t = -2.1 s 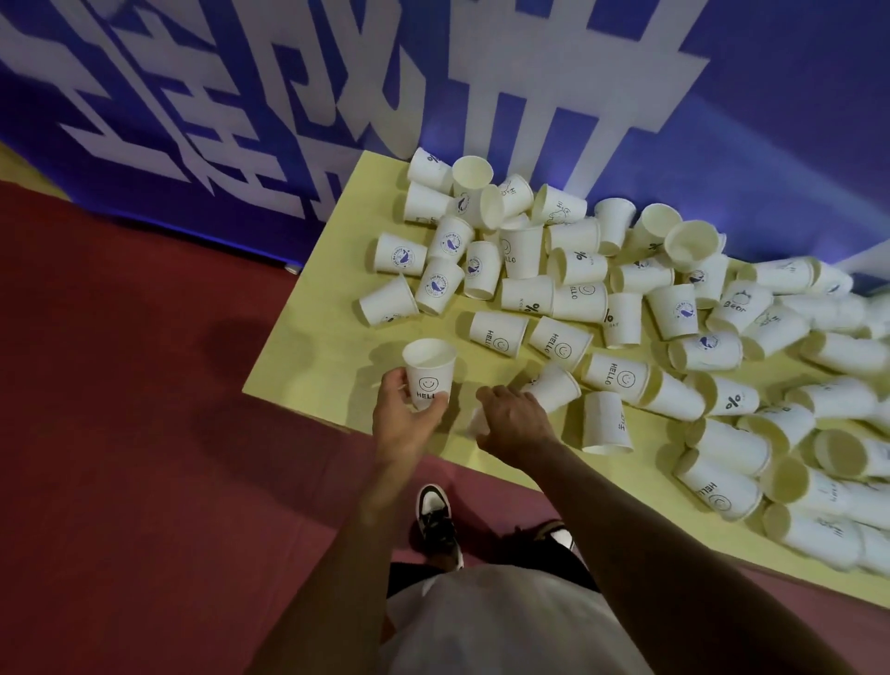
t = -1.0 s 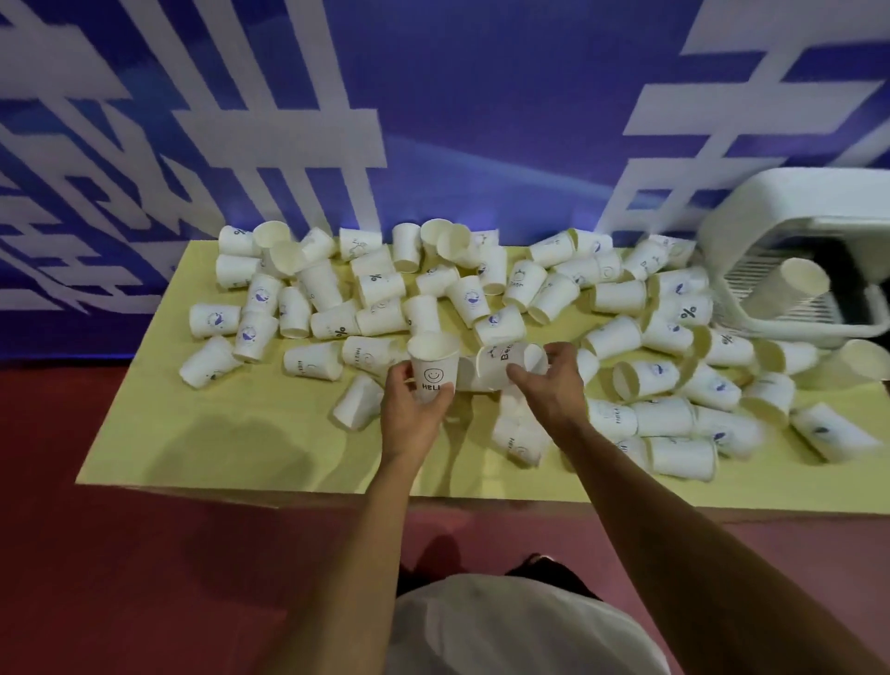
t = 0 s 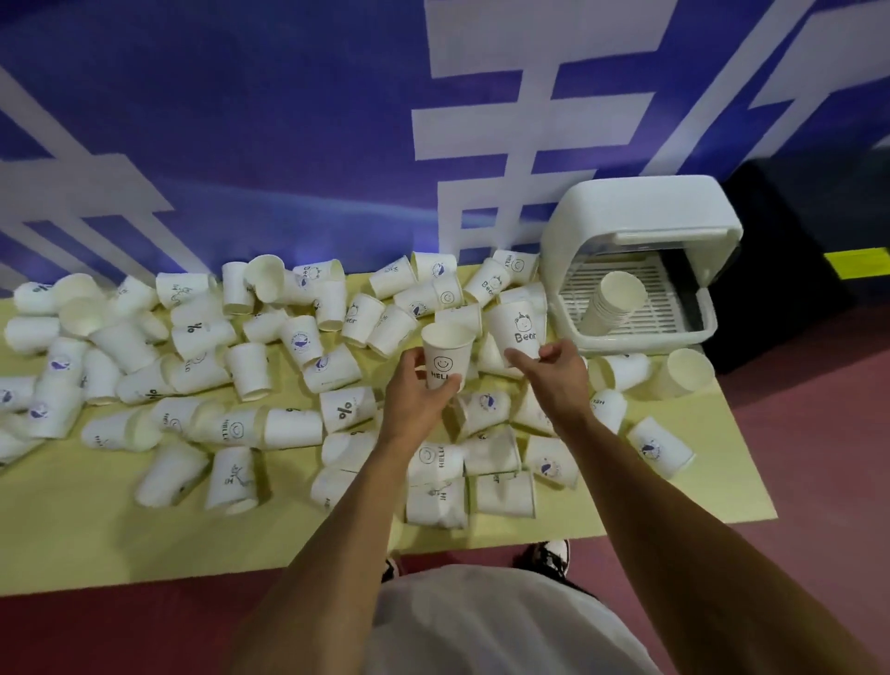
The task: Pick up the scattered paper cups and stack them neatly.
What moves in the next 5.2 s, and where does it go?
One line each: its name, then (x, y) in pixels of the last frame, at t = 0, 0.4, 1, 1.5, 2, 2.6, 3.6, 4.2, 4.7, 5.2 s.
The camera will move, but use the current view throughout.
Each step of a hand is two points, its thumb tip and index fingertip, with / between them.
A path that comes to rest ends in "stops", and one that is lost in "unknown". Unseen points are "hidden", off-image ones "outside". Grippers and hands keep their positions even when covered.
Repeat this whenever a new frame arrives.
white HELLO smiley paper cup: (446, 355) (538, 330) (569, 310) (576, 309) (598, 305) (665, 258) (622, 295) hidden hidden hidden
white Deer paper cup: (515, 330) (637, 281) (665, 256) (656, 276) (654, 264) (654, 264) hidden hidden hidden hidden
stack of white paper cups: (612, 303) (612, 303) (612, 303) (612, 303) (612, 303) (612, 303) (616, 312) (591, 272) (593, 273) (584, 270)
left hand: (459, 375)/(430, 354) (556, 350)/(521, 328) (581, 332)/(552, 307) (587, 332)/(557, 305) (608, 327)/(576, 303) (602, 339)/(577, 313) (584, 336)/(558, 315) (559, 330)/(539, 309) (557, 333)/(537, 312) (449, 368)/(425, 348)
right hand: (511, 351)/(539, 357) (600, 317)/(628, 288) (625, 292)/(649, 272) (623, 304)/(657, 282) (622, 300)/(633, 287) (665, 260)/(686, 251) (606, 314)/(637, 283) (577, 276)/(599, 269) (583, 286)/(608, 269) (486, 339)/(510, 314)

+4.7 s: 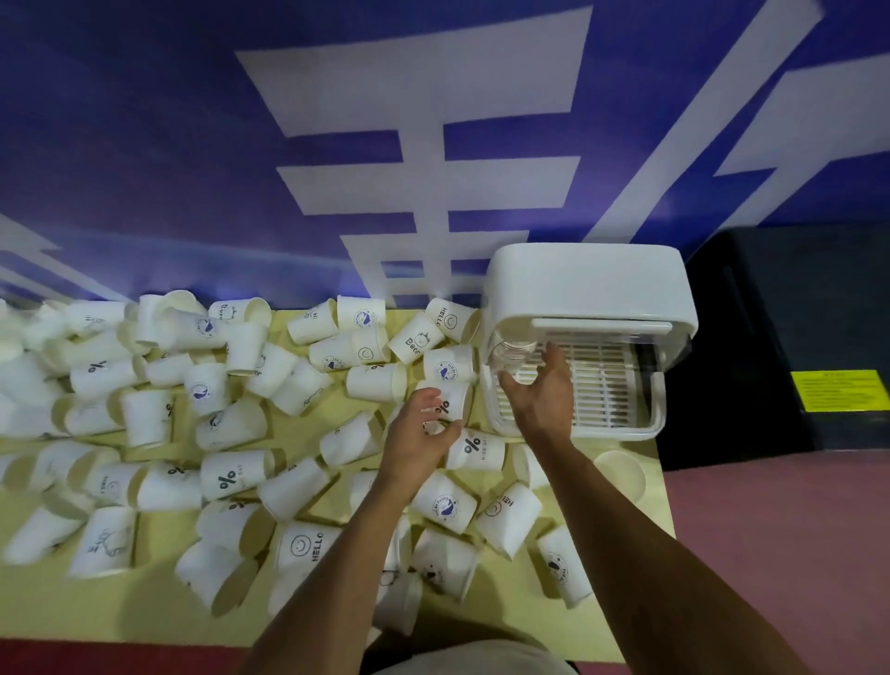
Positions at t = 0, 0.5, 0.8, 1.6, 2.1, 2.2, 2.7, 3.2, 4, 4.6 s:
white printed paper cup: hidden outside outside outside outside outside outside outside (167, 468) (388, 435)
white smiley paper cup: hidden (21, 384) (21, 384) (21, 384) outside (2, 374) outside outside (174, 479) (474, 446)
left hand: (461, 423)/(443, 395) (317, 464)/(297, 436) (168, 487)/(150, 462) outside outside outside outside outside (157, 506)/(129, 458) (393, 470)/(364, 415)
right hand: (497, 371)/(537, 347) (365, 433)/(403, 400) (206, 463)/(252, 423) outside outside outside/(1, 362) outside/(7, 353) outside (190, 479)/(259, 416) (470, 439)/(520, 407)

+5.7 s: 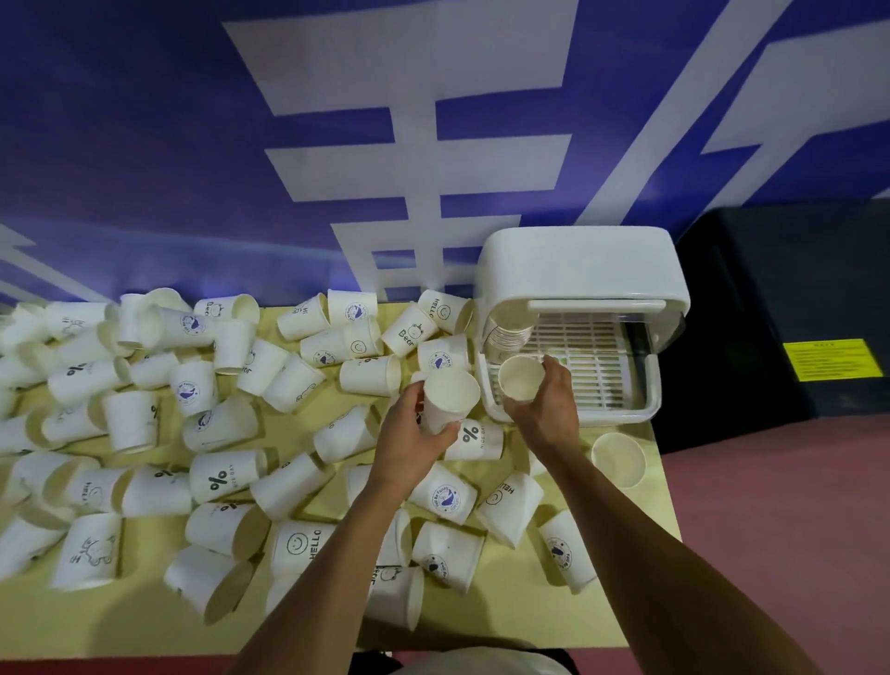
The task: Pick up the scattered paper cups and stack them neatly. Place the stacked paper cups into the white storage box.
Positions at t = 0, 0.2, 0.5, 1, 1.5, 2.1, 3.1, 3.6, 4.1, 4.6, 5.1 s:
white printed paper cup: (448, 398) (453, 403) (490, 407) (537, 365) (521, 379) (511, 374) hidden hidden hidden hidden hidden
white paper cup with percent sign: (24, 433) (24, 433) (24, 433) (24, 433) (24, 433) (24, 433) (24, 433) (24, 433) (21, 435) (45, 435) outside
left hand: (459, 424)/(435, 382) (467, 428)/(438, 385) (501, 432)/(477, 390) (484, 427)/(462, 389) (474, 420)/(455, 387) (450, 415)/(430, 384) (60, 529)/(46, 506) outside outside outside outside
right hand: (501, 399)/(545, 357) (506, 396)/(548, 357) (479, 408)/(513, 378) (520, 372)/(554, 348) (505, 395)/(538, 361) (494, 386)/(522, 352) (79, 522)/(107, 457) outside outside outside outside

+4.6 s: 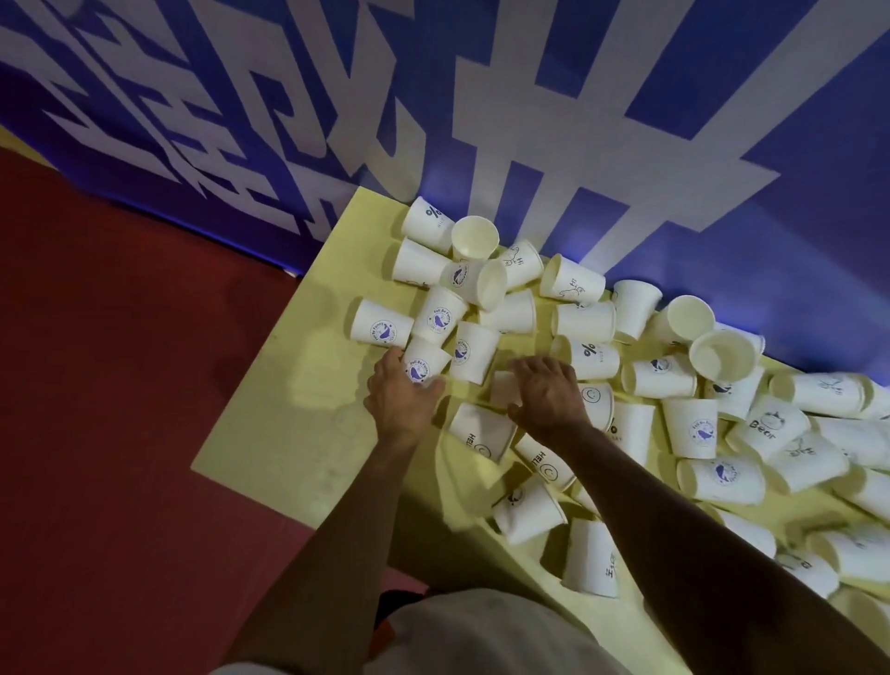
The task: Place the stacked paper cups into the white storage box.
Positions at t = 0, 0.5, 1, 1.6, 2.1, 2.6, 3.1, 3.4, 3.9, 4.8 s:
white paper cup with blue whale logo: (423, 363) (422, 382) (483, 409) (708, 536) (886, 579) outside outside outside outside outside
white paper cup with percent sign: (508, 390) (513, 372) (594, 427) (850, 572) outside outside outside outside outside hidden
left hand: (440, 378)/(399, 353) (441, 401)/(405, 379) (507, 442)/(467, 401) (760, 590)/(710, 525) outside outside outside outside outside outside
right hand: (507, 402)/(511, 360) (508, 396)/(526, 342) (588, 444)/(629, 401) (856, 618)/(886, 620) outside outside outside outside outside outside

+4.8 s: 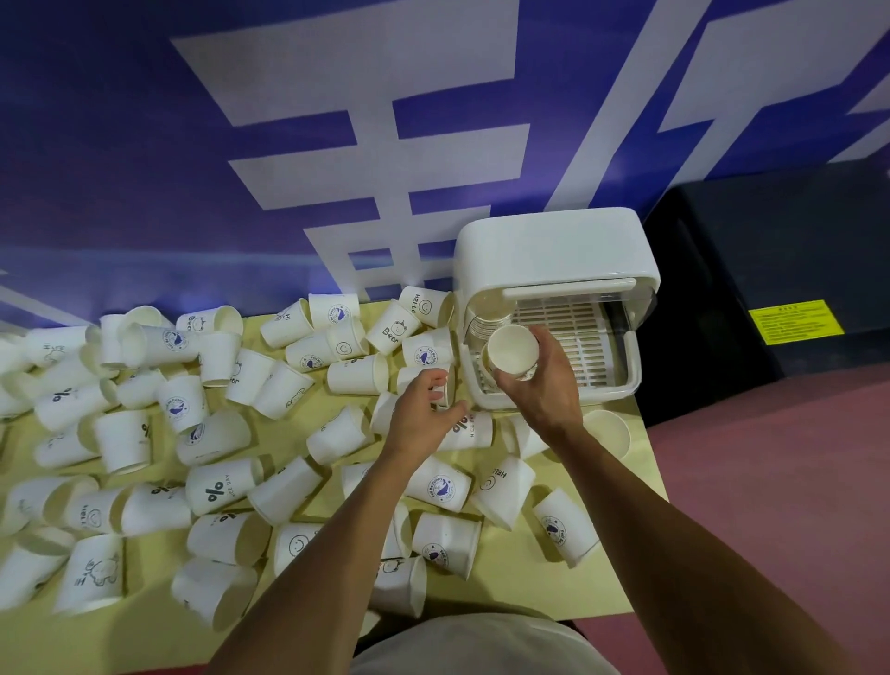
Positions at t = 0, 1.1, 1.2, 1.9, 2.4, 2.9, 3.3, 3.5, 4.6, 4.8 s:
white paper cup with black drawing: (31, 568) (31, 568) (31, 568) (31, 568) (34, 552) (42, 549) (13, 535) (50, 507) (376, 411) (402, 399)
white HELLO smiley paper cup: (93, 511) (93, 511) (93, 511) (93, 511) (80, 512) (81, 505) (53, 487) (84, 471) (461, 393) (492, 366)
left hand: (464, 403)/(448, 375) (331, 440)/(312, 412) (294, 452)/(276, 425) (37, 579)/(15, 560) (19, 571)/(5, 545) (22, 576)/outside outside (33, 531)/(15, 508) (379, 439)/(349, 391) (406, 427)/(377, 385)
right hand: (490, 371)/(527, 329) (353, 428)/(369, 390) (314, 445)/(332, 405) (79, 548)/(96, 497) (76, 540)/(93, 493) (93, 528)/(101, 477) (57, 527)/(82, 468) (77, 506)/(116, 448) (435, 405)/(494, 366) (470, 380)/(519, 341)

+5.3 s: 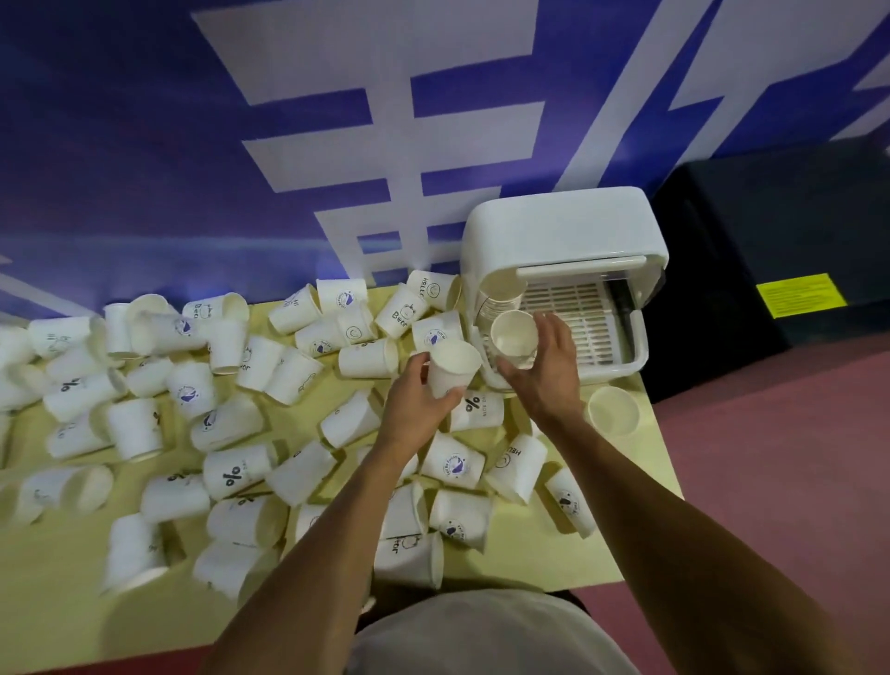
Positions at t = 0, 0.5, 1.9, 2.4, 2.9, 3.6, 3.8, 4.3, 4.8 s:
white paper cup with black drawing: (452, 367) (474, 369) (516, 335) (509, 340) (509, 340) hidden hidden hidden hidden
white HELLO smiley paper cup: (65, 490) (65, 490) (65, 490) (65, 490) (65, 490) (65, 490) (65, 490) (63, 487) (38, 471)
left hand: (465, 388)/(433, 354) (487, 386)/(462, 355) (474, 373)/(449, 343) (372, 397)/(359, 377) (208, 475)/(207, 468) outside outside outside outside
right hand: (496, 355)/(533, 318) (475, 364)/(503, 346) (507, 355)/(542, 319) (409, 398)/(435, 356) (250, 469)/(272, 420) outside/(25, 486) outside/(11, 484) (48, 521)/(75, 471) (7, 511)/(53, 450)

